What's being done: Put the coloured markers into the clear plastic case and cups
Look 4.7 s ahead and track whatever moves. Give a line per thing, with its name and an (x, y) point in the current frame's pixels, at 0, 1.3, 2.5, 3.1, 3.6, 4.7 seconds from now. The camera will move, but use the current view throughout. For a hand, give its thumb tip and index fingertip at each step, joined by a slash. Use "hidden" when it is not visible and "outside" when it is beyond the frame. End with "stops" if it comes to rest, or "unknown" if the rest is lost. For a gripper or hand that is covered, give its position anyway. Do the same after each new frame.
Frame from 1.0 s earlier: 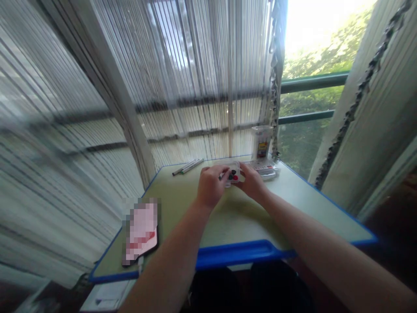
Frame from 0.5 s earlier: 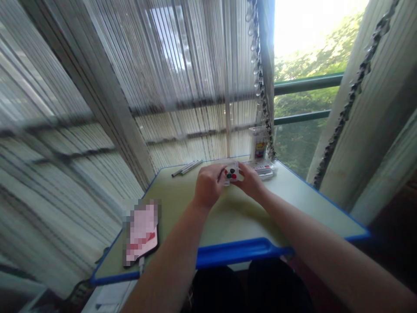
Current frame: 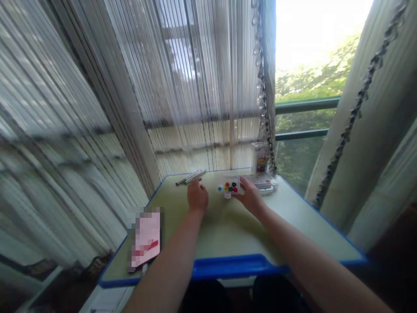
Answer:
white marker with green ends: (196, 177) (197, 182) (204, 168) (205, 161) (213, 162) (220, 169)
left hand: (200, 186)/(201, 179) (202, 182)/(198, 182) (206, 166)/(210, 173) (206, 167)/(212, 177) (215, 168)/(213, 168) (226, 171)/(217, 168)

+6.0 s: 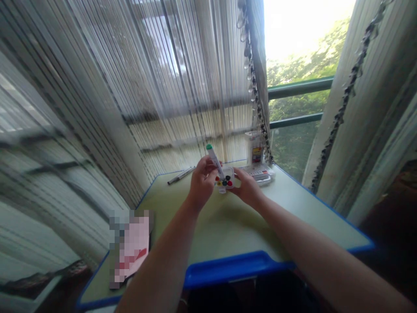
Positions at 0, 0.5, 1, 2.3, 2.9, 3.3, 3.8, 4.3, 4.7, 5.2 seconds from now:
white marker with green ends: (216, 163) (222, 174) (224, 178) (223, 174) (221, 179) (222, 176) stops
white marker with dark blue ends: (183, 174) (183, 174) (183, 174) (183, 174) (183, 174) (183, 174) (174, 184) (162, 182) (163, 179) hidden
left hand: (218, 170)/(217, 159) (224, 178)/(226, 176) (230, 180)/(229, 176) (200, 168)/(199, 164) (194, 183)/(186, 176) (194, 180)/(185, 175) (192, 180)/(191, 182) (196, 172)/(195, 172) (192, 175)/(190, 171) (196, 171)/(196, 169)

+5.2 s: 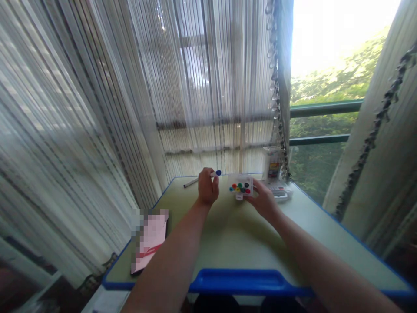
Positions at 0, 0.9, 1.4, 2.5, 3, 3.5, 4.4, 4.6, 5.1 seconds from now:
white marker with dark blue ends: (215, 174) (235, 161) (233, 162) (239, 186) (244, 181) (247, 179) stops
left hand: (215, 177)/(215, 175) (233, 168)/(234, 165) (235, 169)/(229, 172) (241, 186)/(241, 182) (245, 185)/(241, 181) (243, 181)/(236, 182) (240, 182)/(241, 175) (240, 182)/(240, 178) (241, 181)/(242, 178)

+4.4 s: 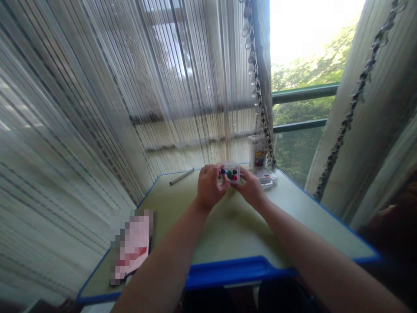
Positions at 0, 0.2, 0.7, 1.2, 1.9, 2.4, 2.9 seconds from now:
clear plastic marker case: (230, 174) (230, 174) (231, 174) (230, 175) (227, 178) (223, 185) (223, 185)
white marker with green ends: (229, 173) (229, 173) (229, 173) (230, 173) (227, 176) (223, 183) (224, 184)
white marker with dark blue ends: (223, 171) (223, 172) (223, 174) (223, 174) (221, 175) (217, 182) (218, 183)
left hand: (224, 176)/(225, 168) (224, 175)/(224, 171) (225, 174)/(226, 171) (226, 174)/(226, 173) (195, 169)/(196, 164) (191, 183)/(184, 177) (186, 183)/(185, 180)
right hand: (229, 183)/(232, 167) (230, 182)/(232, 168) (231, 183)/(232, 167) (231, 183)/(232, 168) (229, 186)/(230, 170) (222, 194)/(225, 176) (223, 194)/(226, 176)

